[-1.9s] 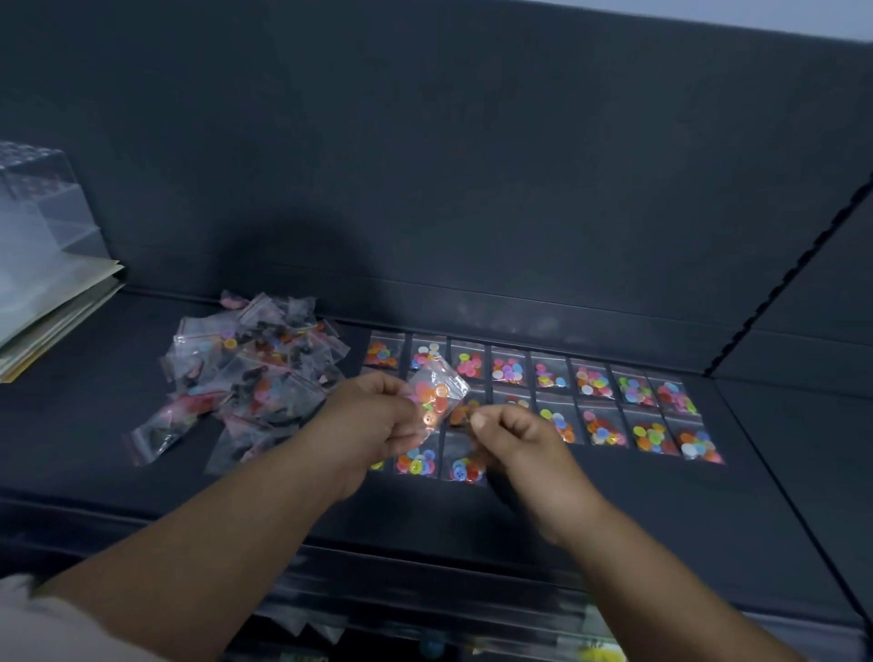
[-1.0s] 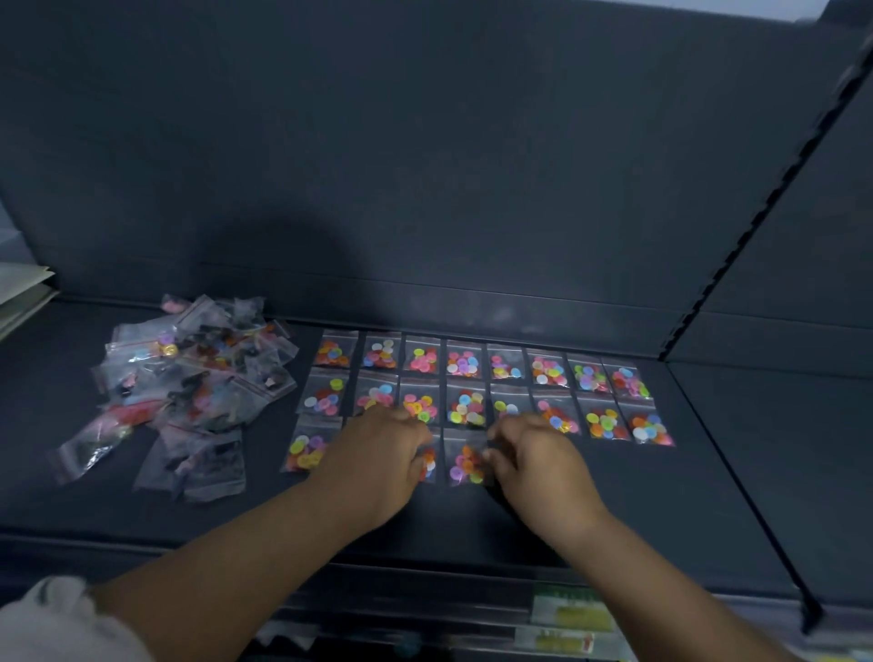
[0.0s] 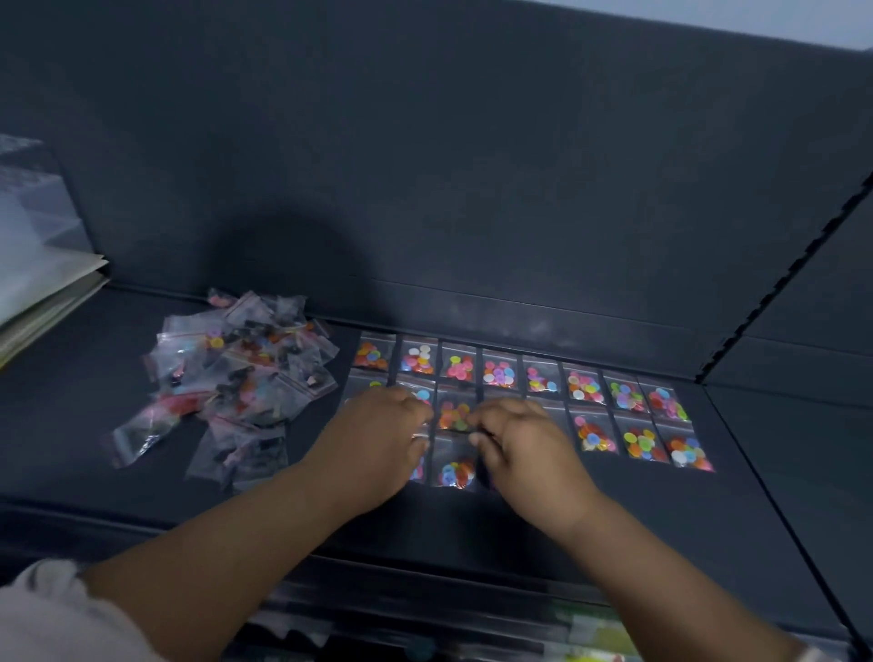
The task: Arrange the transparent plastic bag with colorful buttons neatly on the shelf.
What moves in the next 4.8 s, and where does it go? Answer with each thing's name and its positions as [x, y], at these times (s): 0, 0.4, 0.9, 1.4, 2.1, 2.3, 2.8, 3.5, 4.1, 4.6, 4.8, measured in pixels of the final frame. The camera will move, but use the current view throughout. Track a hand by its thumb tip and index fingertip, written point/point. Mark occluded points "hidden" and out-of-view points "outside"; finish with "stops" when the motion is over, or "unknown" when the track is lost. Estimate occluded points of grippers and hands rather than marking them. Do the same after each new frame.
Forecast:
bag of pink, orange and green buttons: hidden hidden hidden hidden [182, 393] [135, 406] [146, 410] [189, 374] [419, 409] [568, 452] [617, 486]
bag of pink and red buttons: [183, 403] [183, 403] [183, 403] [168, 404] [179, 396] [141, 370] [75, 375] [195, 388] [395, 394] [515, 425] [518, 417]
bag of dark metal pieces: [142, 431] [142, 431] [131, 422] [120, 413] hidden hidden hidden [91, 418] stops
left hand: [430, 433]/[435, 410] [251, 393]/[261, 369] [175, 409]/[149, 410] [110, 390]/[93, 386] [152, 381]/[146, 386] [121, 367]/[99, 371] [73, 388]/[69, 373] [195, 353]/[205, 362] [413, 417]/[404, 397] [511, 425]/[510, 422] [511, 418]/[513, 419]
right hand: [479, 435]/[467, 429] [320, 394]/[311, 371] [220, 391]/[221, 370] [168, 396]/[173, 384] [209, 379]/[206, 370] [179, 388]/[178, 396] [169, 408]/[175, 403] [214, 386]/[213, 386] [411, 382]/[409, 383] [559, 423]/[553, 424] [603, 457]/[603, 461]

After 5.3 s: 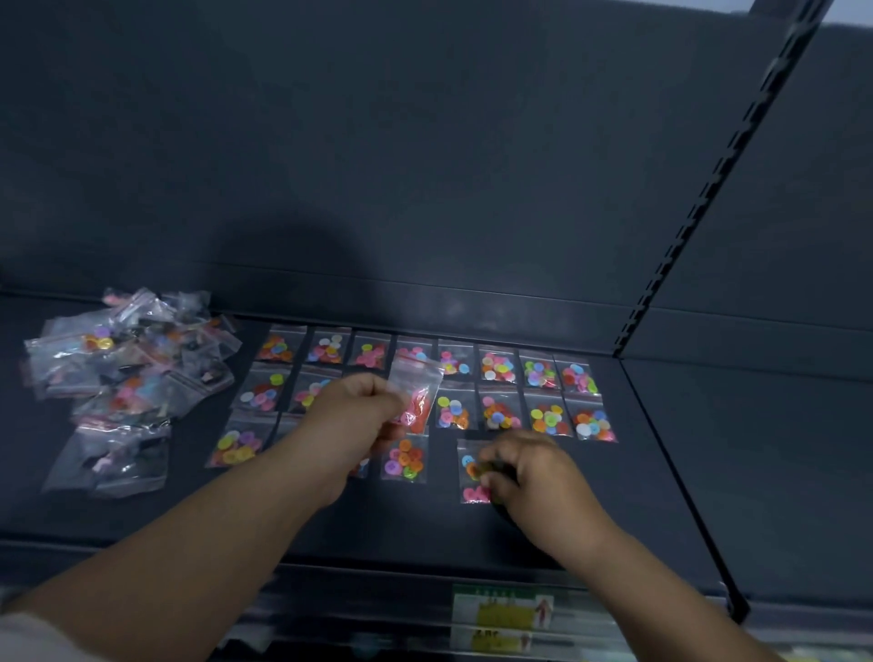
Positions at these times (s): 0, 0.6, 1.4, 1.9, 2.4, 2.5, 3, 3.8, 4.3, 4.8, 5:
bag of pink, orange and green buttons: [476, 474] [452, 464] [463, 467] stops
bag of pink and red buttons: [412, 397] [404, 396] [514, 464] [502, 469] stops
bag of blue, orange and pink buttons: [136, 392] [136, 392] [136, 392] [136, 392] [136, 392] [136, 392] [136, 392] [136, 392] [136, 392] [129, 374] [130, 382]
left hand: [404, 398]/[407, 402] [392, 400]/[396, 404] [459, 435]/[462, 432] [471, 458]/[468, 454] [469, 465]/[465, 455] [462, 458]/[461, 444] [296, 416]/[291, 406] [114, 387]/[145, 355] [63, 378]/[83, 349] [87, 350]/[92, 352] [91, 335]/[100, 348]
right hand: [484, 471]/[474, 466] [454, 464]/[442, 453] [524, 459]/[524, 459] [510, 474]/[501, 467] [511, 468]/[499, 465] [511, 458]/[497, 454] [346, 405]/[345, 390] [127, 390]/[138, 351] [100, 376]/[120, 341] [132, 378]/[111, 379] [141, 361]/[116, 363]

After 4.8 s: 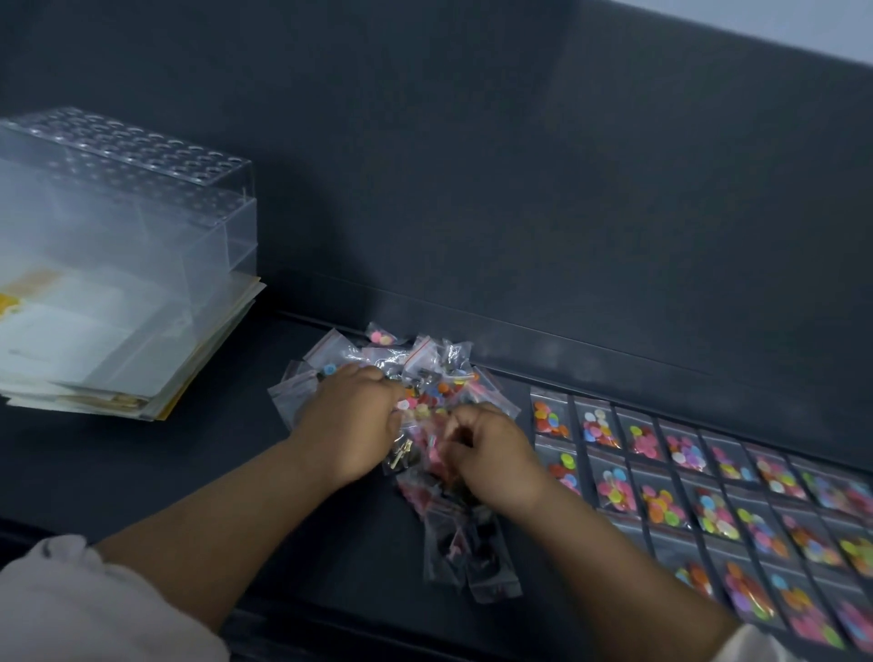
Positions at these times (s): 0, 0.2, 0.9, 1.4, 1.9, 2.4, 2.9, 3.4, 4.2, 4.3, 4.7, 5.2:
bag of blue, orange and pink buttons: [434, 440] [438, 449] [437, 445] [423, 448] [436, 432] [653, 484] outside outside outside outside stops
bag of mostly white buttons: [413, 404] [418, 401] [411, 397] [387, 365] [399, 382] [596, 424] [867, 547] outside outside outside outside outside
left hand: [402, 409]/[395, 408] [394, 389]/[398, 404] [397, 396]/[396, 399] [376, 370]/[386, 345] [387, 372]/[384, 369] [586, 410]/[585, 406] [853, 526]/[849, 512] outside/[868, 533] outside outside outside outside
right hand: [445, 447]/[447, 454] [453, 430]/[452, 437] [441, 435]/[441, 439] [438, 434]/[431, 416] [445, 406]/[453, 412] [659, 454]/[676, 461] outside outside outside outside outside outside

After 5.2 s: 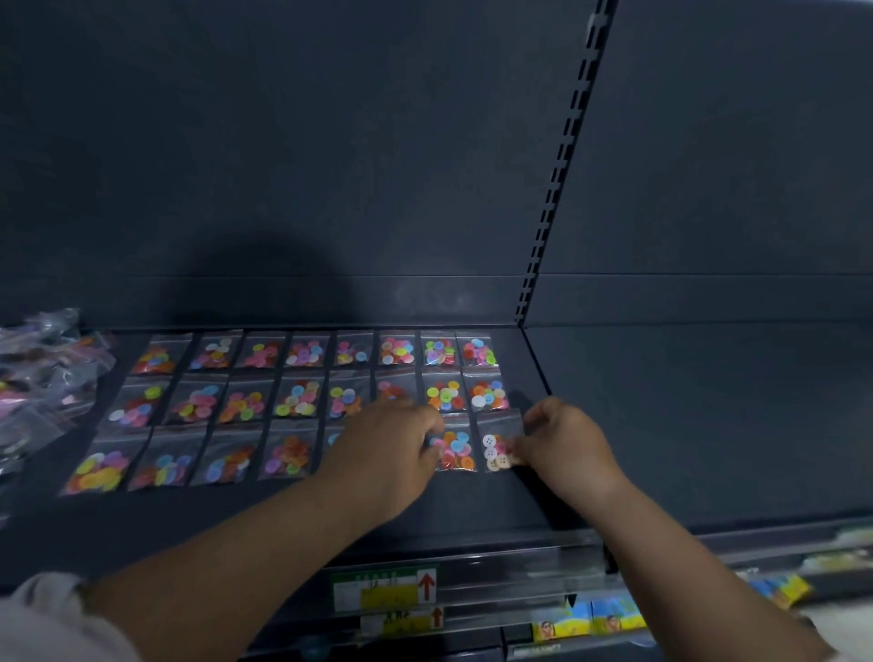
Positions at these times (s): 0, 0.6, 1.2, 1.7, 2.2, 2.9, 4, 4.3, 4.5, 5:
bag of mostly white buttons: [501, 445] [494, 444] hidden hidden hidden hidden hidden hidden hidden [462, 447]
bag of pink, purple and yellow buttons: hidden hidden hidden hidden hidden hidden outside outside outside [23, 372]
left hand: [450, 432]/[452, 420] [444, 438]/[446, 423] [298, 435]/[296, 411] [16, 441]/[9, 414] outside outside outside outside outside outside
right hand: [508, 440]/[523, 431] [501, 437]/[492, 434] [370, 397]/[365, 355] [104, 396]/[114, 357] outside outside outside outside outside [10, 397]/[14, 378]

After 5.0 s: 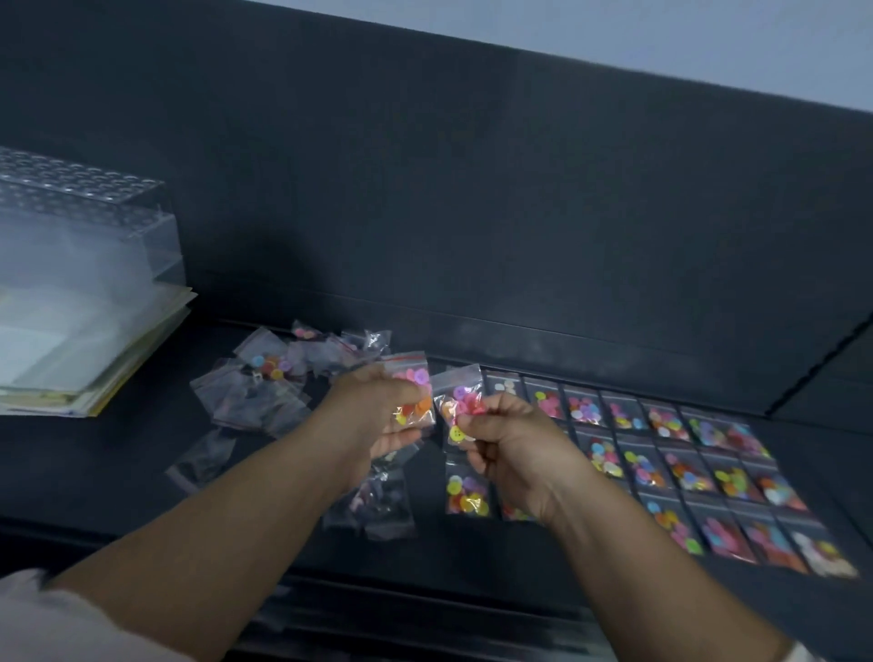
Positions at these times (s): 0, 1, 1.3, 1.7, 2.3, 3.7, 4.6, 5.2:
bag of pink, purple and yellow buttons: [460, 405] [528, 458] [515, 474] [469, 547] [460, 555] [468, 563] stops
bag of pink and orange buttons: [411, 394] [487, 466] [471, 477] [428, 450] [441, 457] [525, 566] [525, 570] hidden
left hand: [428, 392]/[417, 382] [511, 479]/[500, 459] [493, 481]/[483, 464] [441, 446]/[441, 442] [452, 450]/[443, 446] [480, 545]/[480, 539] [479, 534]/[475, 518] [307, 411]/[303, 385]
right hand: [452, 425]/[469, 412] [528, 448]/[526, 447] [527, 452]/[529, 461] [484, 526]/[482, 529] [465, 566]/[455, 557] [534, 533]/[537, 527] [510, 534]/[501, 531] [348, 425]/[341, 399]

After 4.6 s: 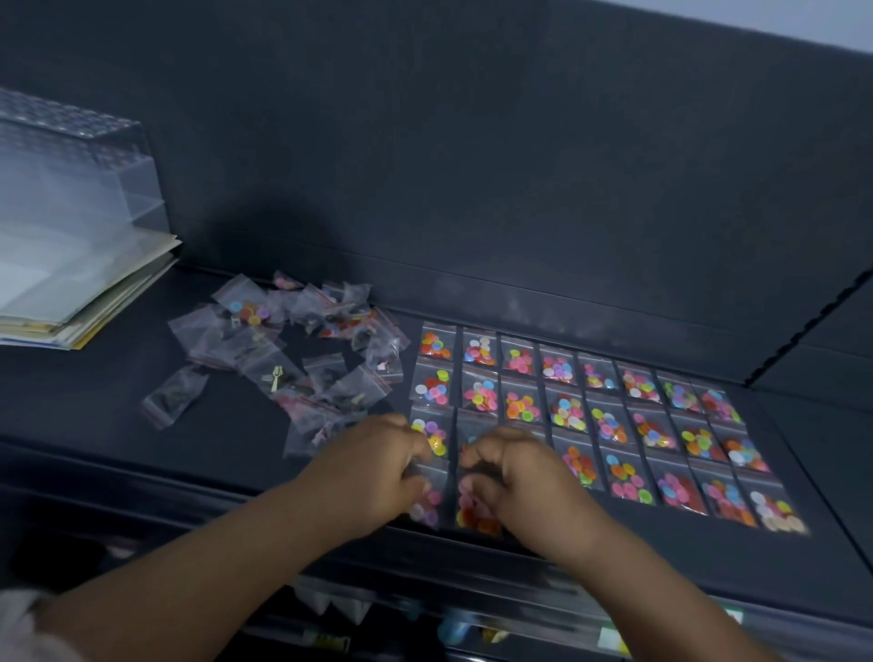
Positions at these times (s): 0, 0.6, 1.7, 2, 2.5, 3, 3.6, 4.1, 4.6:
bag of pink and blue buttons: [285, 281] [285, 281] [279, 279] [280, 282] [283, 279] [368, 336] [498, 383] [551, 499] [537, 520]
bag of yellow and purple buttons: [245, 306] [245, 306] [213, 279] [209, 281] [237, 285] [345, 331] [449, 392] [476, 431] [482, 433]
left hand: [432, 470]/[432, 456] [277, 351]/[277, 327] [199, 269]/[190, 267] [197, 269]/[189, 267] [226, 268]/[222, 267] [372, 323]/[364, 310] [480, 380]/[464, 364] [478, 417]/[478, 399] [487, 420]/[486, 401]
right hand: [463, 472]/[455, 469] [315, 365]/[312, 342] [285, 280]/[284, 281] [280, 277]/[290, 288] [288, 271]/[285, 266] [374, 318]/[374, 315] [501, 391]/[519, 382] [564, 494]/[568, 489] [559, 510]/[562, 515]

